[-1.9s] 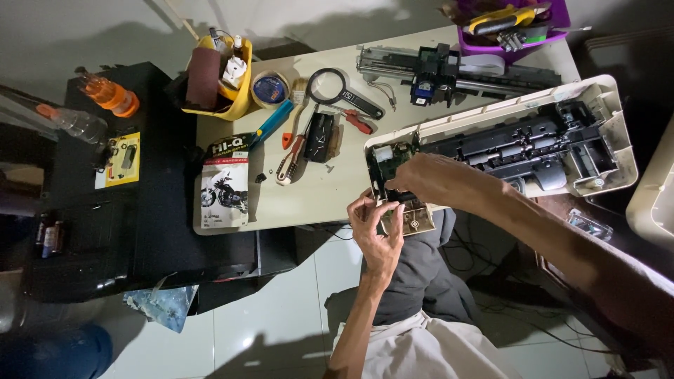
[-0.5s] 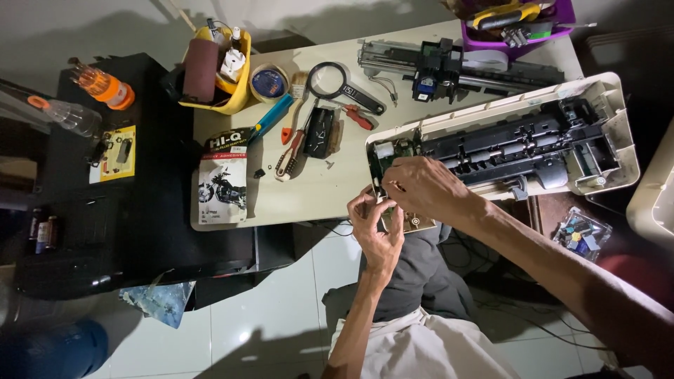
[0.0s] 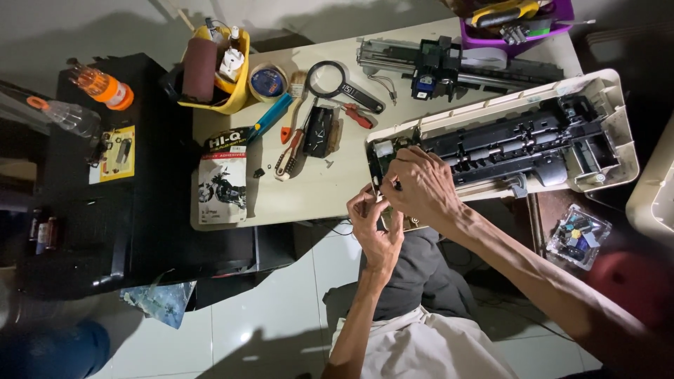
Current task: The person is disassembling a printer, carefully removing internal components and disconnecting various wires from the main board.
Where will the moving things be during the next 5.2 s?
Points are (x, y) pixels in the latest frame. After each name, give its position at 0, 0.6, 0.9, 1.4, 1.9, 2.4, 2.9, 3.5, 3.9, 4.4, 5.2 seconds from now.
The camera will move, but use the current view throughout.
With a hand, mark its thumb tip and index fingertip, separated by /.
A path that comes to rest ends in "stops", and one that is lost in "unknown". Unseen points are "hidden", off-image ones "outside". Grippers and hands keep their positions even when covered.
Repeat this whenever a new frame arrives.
left hand: (398, 203)/(394, 202) (403, 204)/(397, 201) (391, 203)/(387, 194) (388, 183)/(377, 183) (393, 180)/(380, 179) (393, 179)/(380, 174) (395, 178)/(383, 173) (396, 183)/(386, 186) (388, 181)/(386, 183) (386, 182)/(385, 184) (387, 187)/(384, 188)
right hand: (387, 180)/(399, 186) (386, 180)/(386, 176) (385, 177)/(386, 176) (391, 170)/(382, 172) (392, 170)/(391, 184) (388, 170)/(389, 180) (382, 173)/(388, 169) (385, 167)/(407, 180) (388, 165)/(405, 182) (391, 170)/(395, 169) (398, 178)/(396, 177)

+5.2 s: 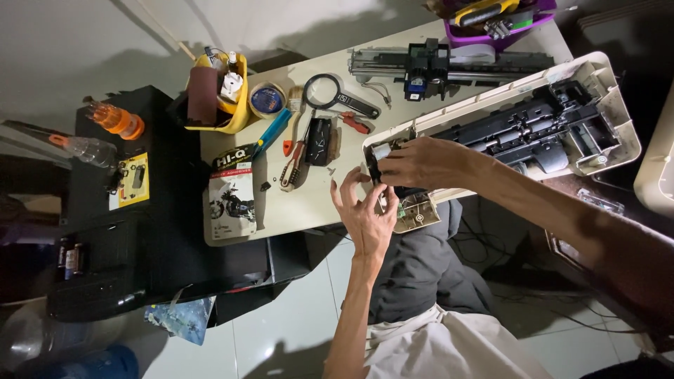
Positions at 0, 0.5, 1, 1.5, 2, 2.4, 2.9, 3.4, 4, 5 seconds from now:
left hand: (388, 187)/(385, 188) (388, 188)/(386, 190) (390, 185)/(387, 190) (369, 185)/(367, 167) (381, 187)/(379, 169) (384, 187)/(386, 177) (394, 184)/(383, 175) (401, 187)/(383, 189) (398, 182)/(389, 185) (395, 185)/(390, 186)
right hand: (399, 178)/(397, 178) (399, 182)/(399, 178) (401, 179)/(402, 175) (399, 177)/(397, 175) (392, 181)/(400, 176) (383, 187)/(393, 182) (384, 178)/(400, 182) (389, 176)/(411, 182) (390, 174)/(414, 179) (392, 174)/(398, 182)

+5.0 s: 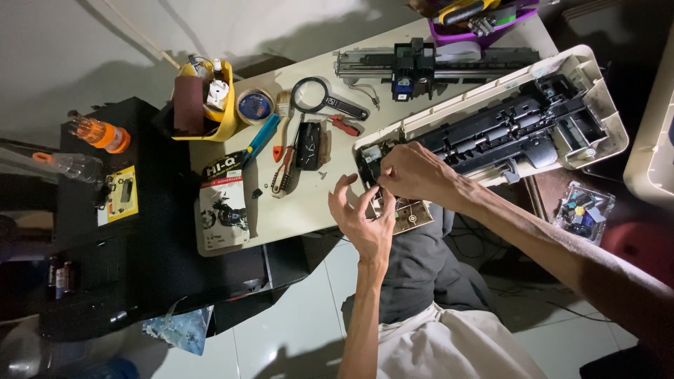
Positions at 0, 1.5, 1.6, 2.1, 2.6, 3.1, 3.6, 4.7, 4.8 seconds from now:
left hand: (383, 189)/(378, 190) (382, 192)/(374, 187) (382, 194)/(372, 189) (383, 199)/(377, 194) (382, 199)/(376, 193) (380, 201)/(377, 194) (374, 200)/(377, 184) (372, 189)/(377, 164) (373, 189)/(375, 158)
right hand: (380, 177)/(386, 184) (393, 182)/(385, 180) (400, 179)/(387, 184) (391, 188)/(392, 187) (388, 189)/(391, 185) (386, 190)/(388, 189) (382, 192)/(384, 191) (382, 184)/(389, 184) (376, 188)/(387, 185)

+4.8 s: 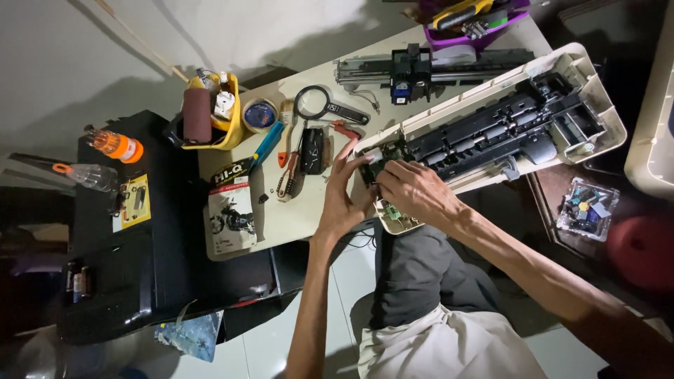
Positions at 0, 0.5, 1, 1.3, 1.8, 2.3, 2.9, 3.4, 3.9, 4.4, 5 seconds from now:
open beige printer chassis with black rollers: (489, 134) (489, 134) (489, 134) (489, 134) (489, 134) (497, 144) (501, 148) (531, 120) (532, 110) (522, 114) (525, 115)
left hand: (374, 189)/(375, 159) (357, 196)/(352, 175) (324, 188)/(324, 177) (349, 167)/(335, 158) (355, 156)/(350, 163) (359, 174)/(352, 183) (382, 197)/(380, 175) (396, 197)/(399, 160) (401, 187)/(404, 140) (380, 192)/(377, 154) (386, 193)/(383, 156)
right hand: (378, 189)/(389, 186) (445, 218)/(442, 220) (469, 254)/(459, 250) (478, 244)/(471, 252) (538, 215)/(526, 213) (542, 164)/(525, 175) (547, 158)/(537, 166) (556, 143)/(547, 146) (546, 134)/(540, 131) (540, 133)/(531, 134) (536, 133)/(529, 130)

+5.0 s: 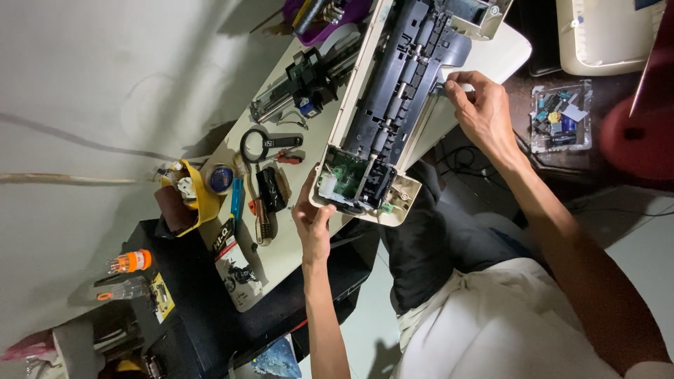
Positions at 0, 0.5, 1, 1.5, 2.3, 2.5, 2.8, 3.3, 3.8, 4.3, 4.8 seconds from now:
open beige printer chassis with black rollers: (403, 86) (402, 88) (403, 90) (406, 88) (408, 91) (409, 96) (408, 104) (403, 107) (384, 118) stops
left hand: (332, 208)/(317, 174) (329, 211)/(314, 181) (333, 208)/(316, 175) (333, 206)/(317, 173) (319, 198)/(316, 169) (316, 195)/(304, 207) (306, 201)/(313, 171) (277, 191)/(302, 163) (330, 235)/(274, 181) stops
right hand: (445, 82)/(443, 78) (443, 88)/(446, 79) (444, 87)/(447, 79) (446, 87)/(449, 79) (443, 100)/(451, 100) (441, 110)/(451, 110) (441, 126)/(451, 128) (436, 132)/(449, 130) (367, 213)/(352, 187) (371, 203)/(350, 181) (369, 206)/(345, 180)

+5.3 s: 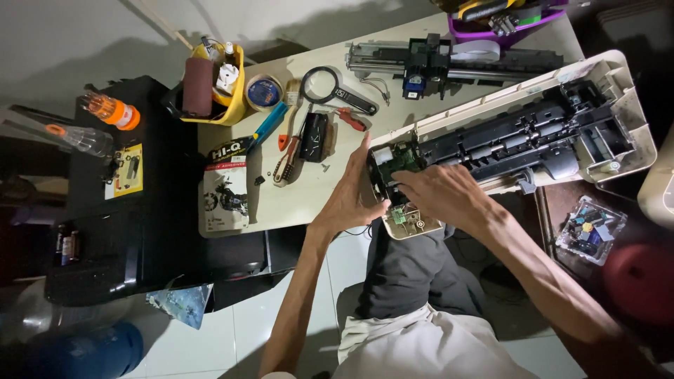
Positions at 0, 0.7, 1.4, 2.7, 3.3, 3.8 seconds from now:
left hand: (388, 203)/(370, 130) (387, 201)/(365, 137) (387, 197)/(359, 147) (383, 192)/(360, 148) (366, 183)/(355, 146) (376, 185)/(367, 151)
right hand: (406, 190)/(401, 180) (410, 180)/(399, 172) (399, 183)/(403, 181) (410, 181)/(412, 179) (396, 173)/(383, 150) (387, 178)/(380, 175)

